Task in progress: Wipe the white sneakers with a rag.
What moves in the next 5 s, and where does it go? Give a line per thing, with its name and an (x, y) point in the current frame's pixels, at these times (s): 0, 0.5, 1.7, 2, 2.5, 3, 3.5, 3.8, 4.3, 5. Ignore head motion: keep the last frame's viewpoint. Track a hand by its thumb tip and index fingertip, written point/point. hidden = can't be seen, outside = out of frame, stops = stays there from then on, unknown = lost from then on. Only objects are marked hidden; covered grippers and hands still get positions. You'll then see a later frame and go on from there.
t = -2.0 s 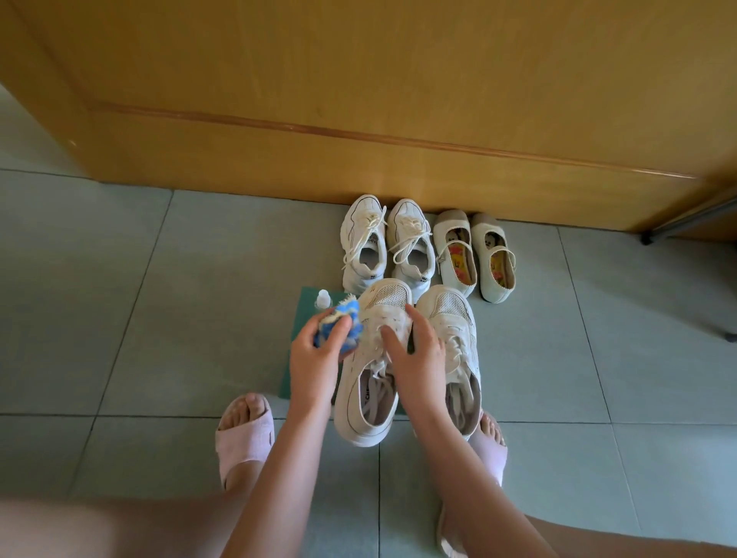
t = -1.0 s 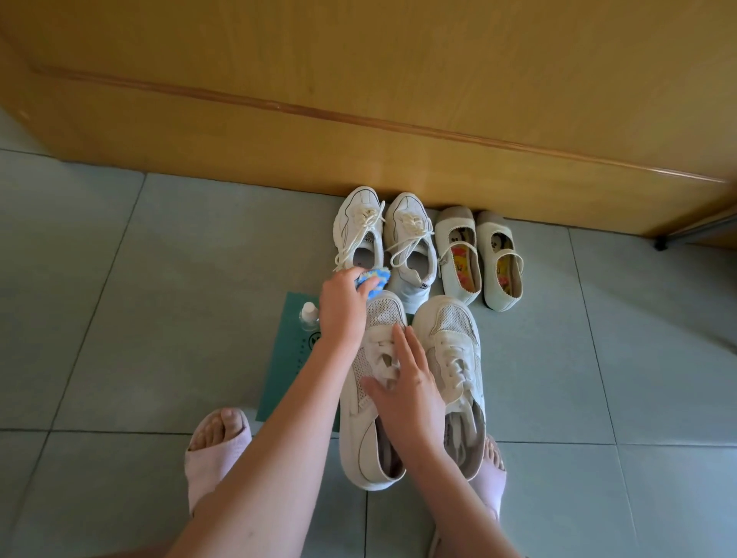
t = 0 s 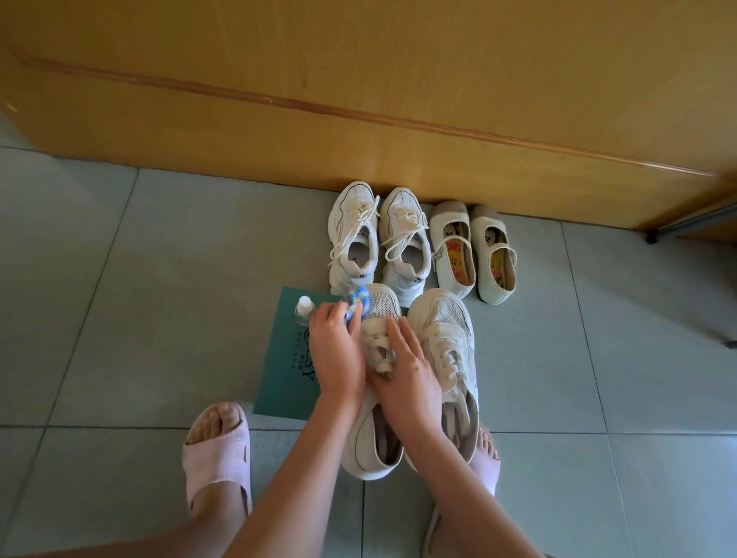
blue and white rag: (357, 301) (345, 320) (361, 283) (357, 289) (358, 304) (350, 314) (340, 334) (338, 348) (378, 276) (364, 291)
left hand: (356, 305)/(353, 321) (344, 321)/(343, 331) (374, 274)/(374, 275) (363, 285)/(363, 283) (356, 307)/(353, 304) (350, 321)/(347, 316) (342, 338)/(342, 329) (342, 348)/(341, 339) (373, 269)/(379, 266) (374, 289)/(375, 286)

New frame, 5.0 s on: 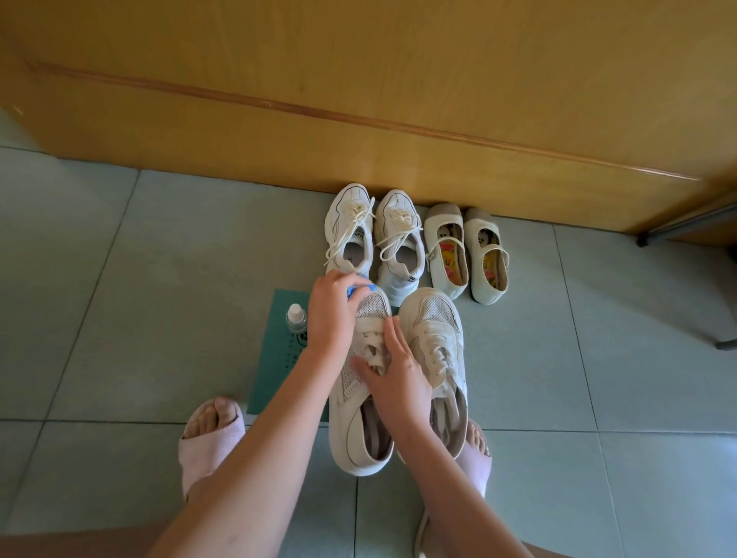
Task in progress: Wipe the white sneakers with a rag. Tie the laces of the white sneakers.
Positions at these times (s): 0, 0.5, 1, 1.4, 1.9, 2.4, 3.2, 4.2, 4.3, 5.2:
blue and white rag: (358, 289) (350, 307) (334, 329) (327, 361) (325, 413) (337, 446) (351, 498) (291, 390) (292, 385) (285, 374)
left hand: (367, 287)/(368, 284) (350, 307)/(350, 303) (337, 324)/(337, 315) (335, 351)/(335, 342) (333, 396)/(334, 388) (344, 419)/(344, 412) (358, 461)/(360, 452) (290, 373)/(291, 358) (294, 371)/(294, 353) (356, 382)/(349, 368)
right hand: (354, 354)/(392, 308) (354, 351)/(391, 308) (352, 354)/(391, 308) (357, 349)/(388, 308) (359, 349)/(387, 310) (359, 347)/(387, 309) (361, 348)/(389, 310) (369, 458)/(373, 455) (365, 455)/(370, 458) (371, 412)/(374, 404)

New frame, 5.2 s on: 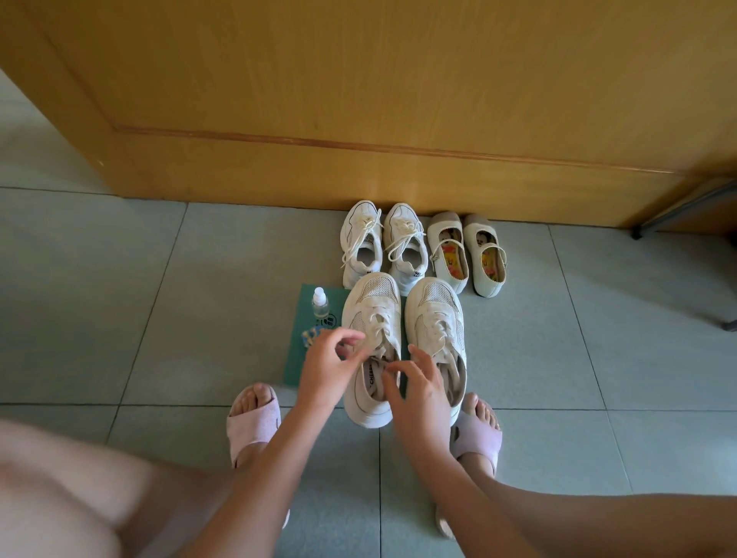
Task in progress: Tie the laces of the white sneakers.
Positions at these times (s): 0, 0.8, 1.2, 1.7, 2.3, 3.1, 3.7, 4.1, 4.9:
left hand: (370, 348)/(364, 339) (360, 364)/(356, 352) (383, 338)/(386, 336) (370, 316)/(374, 323) (368, 319)/(380, 321) (387, 310)/(394, 327) (387, 313)/(389, 318) (384, 320)/(384, 320) (386, 324)/(382, 318)
right hand: (384, 371)/(386, 367) (374, 357)/(381, 354) (382, 314)/(378, 331) (393, 336)/(394, 340) (378, 356)/(382, 358) (403, 272)/(391, 255) (389, 330)/(400, 331) (393, 315)/(383, 311) (383, 319)/(389, 314)

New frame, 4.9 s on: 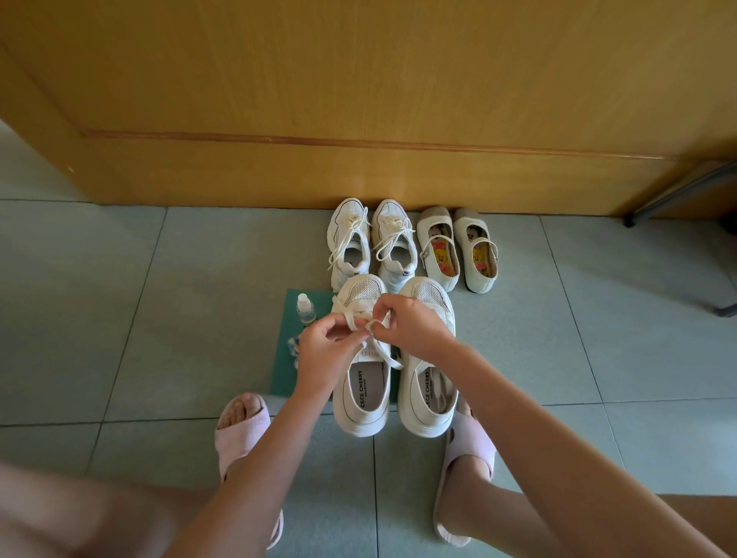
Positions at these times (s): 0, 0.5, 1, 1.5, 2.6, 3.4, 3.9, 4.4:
left hand: (372, 331)/(367, 324) (371, 333)/(370, 323) (367, 334)/(369, 324) (369, 326)/(368, 317) (361, 351)/(358, 332) (353, 306)/(371, 314) (367, 308)/(381, 321) (383, 312)/(390, 322)
right hand: (370, 324)/(376, 319) (377, 333)/(366, 322) (424, 305)/(396, 292) (378, 332)/(389, 334) (390, 330)/(391, 330) (383, 327)/(388, 332) (372, 314)/(377, 317) (366, 305)/(366, 298)

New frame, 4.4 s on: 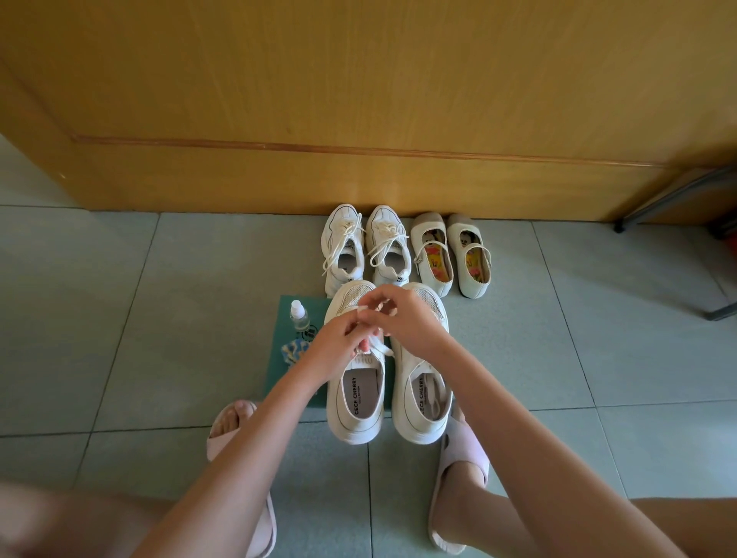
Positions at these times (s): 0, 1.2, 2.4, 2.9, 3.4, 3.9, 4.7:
left hand: (376, 318)/(383, 329) (366, 333)/(364, 325) (366, 331)/(362, 323) (347, 333)/(341, 334) (337, 338)/(337, 343) (337, 340)/(335, 339) (332, 343)/(332, 341)
right hand: (359, 312)/(360, 305) (371, 330)/(365, 332) (366, 332)/(366, 329) (392, 340)/(391, 341) (408, 342)/(399, 351) (377, 339)/(381, 334) (407, 343)/(392, 333)

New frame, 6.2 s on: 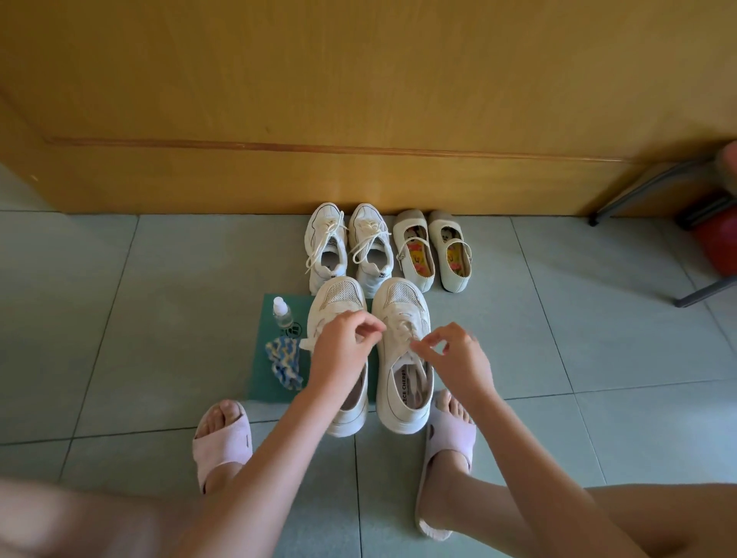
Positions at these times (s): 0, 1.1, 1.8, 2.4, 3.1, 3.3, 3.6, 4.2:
left hand: (381, 331)/(385, 328) (401, 320)/(409, 337) (396, 316)/(401, 326) (395, 316)/(410, 327) (410, 327)/(414, 336) (408, 321)/(416, 339) (411, 321)/(410, 321) (407, 316)/(419, 328)
right hand: (411, 338)/(420, 345) (416, 330)/(418, 326) (426, 337)/(425, 335) (424, 322)/(422, 323) (449, 235)/(445, 238) (427, 279)/(423, 292) (413, 324)/(427, 347) (429, 298)/(422, 307)

